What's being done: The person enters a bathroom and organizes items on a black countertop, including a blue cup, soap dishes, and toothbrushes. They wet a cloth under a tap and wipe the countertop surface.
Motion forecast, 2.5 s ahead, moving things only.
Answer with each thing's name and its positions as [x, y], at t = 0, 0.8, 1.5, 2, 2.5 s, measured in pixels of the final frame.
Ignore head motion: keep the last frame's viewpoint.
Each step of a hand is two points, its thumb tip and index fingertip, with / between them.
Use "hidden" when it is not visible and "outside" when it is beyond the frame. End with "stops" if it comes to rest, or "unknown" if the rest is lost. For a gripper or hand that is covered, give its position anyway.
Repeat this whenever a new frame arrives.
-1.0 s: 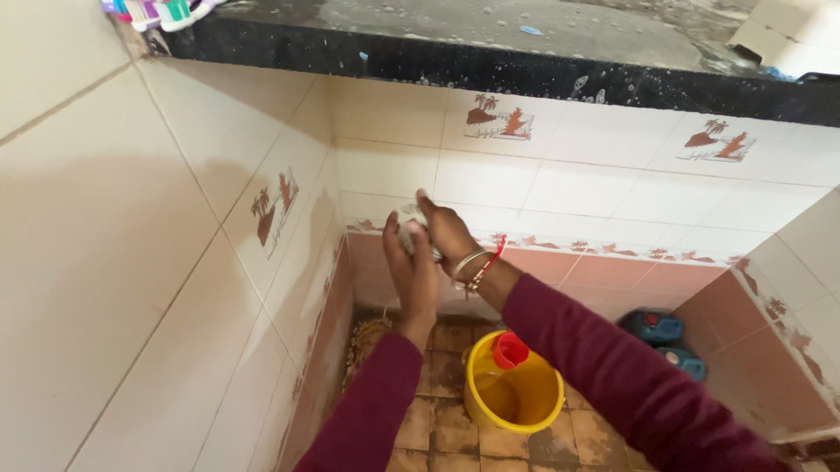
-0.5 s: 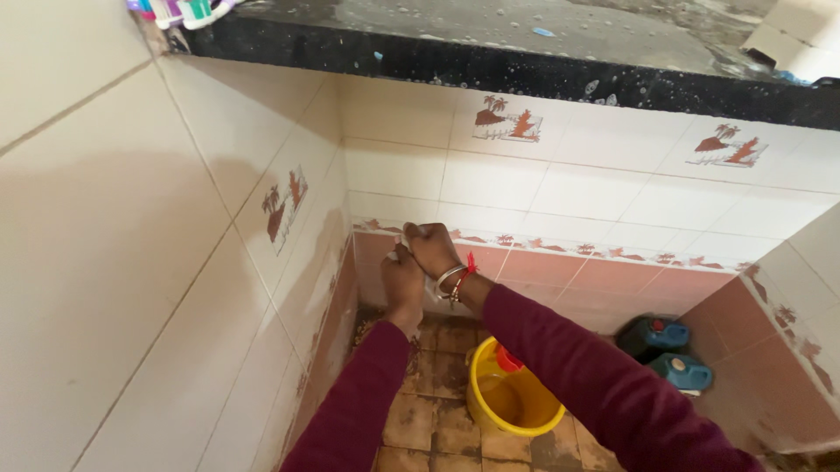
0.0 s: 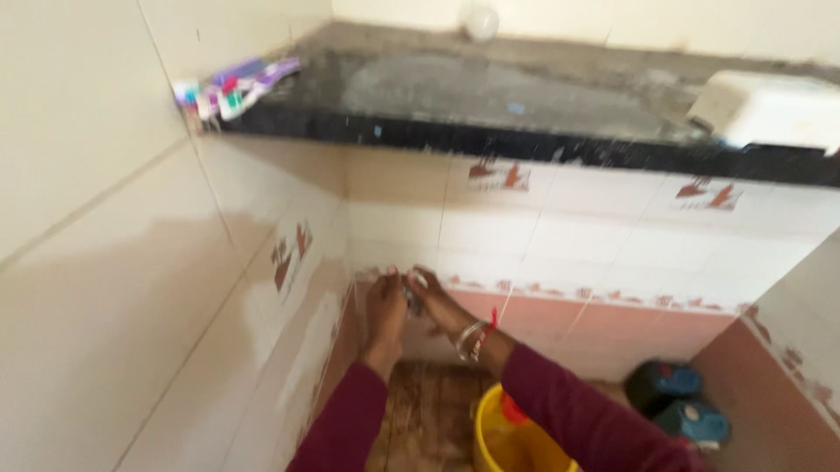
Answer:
white cloth: [409, 291] [538, 65] [497, 90] [423, 66] [559, 123]
left hand: [393, 271]/[408, 286] [508, 83]/[486, 43] [398, 144]/[381, 90] [400, 157]/[388, 99] [403, 155]/[386, 94]
right hand: [411, 277]/[418, 269] [587, 44]/[571, 19] [495, 83]/[510, 78] [420, 33]/[420, 62] [574, 118]/[534, 106]

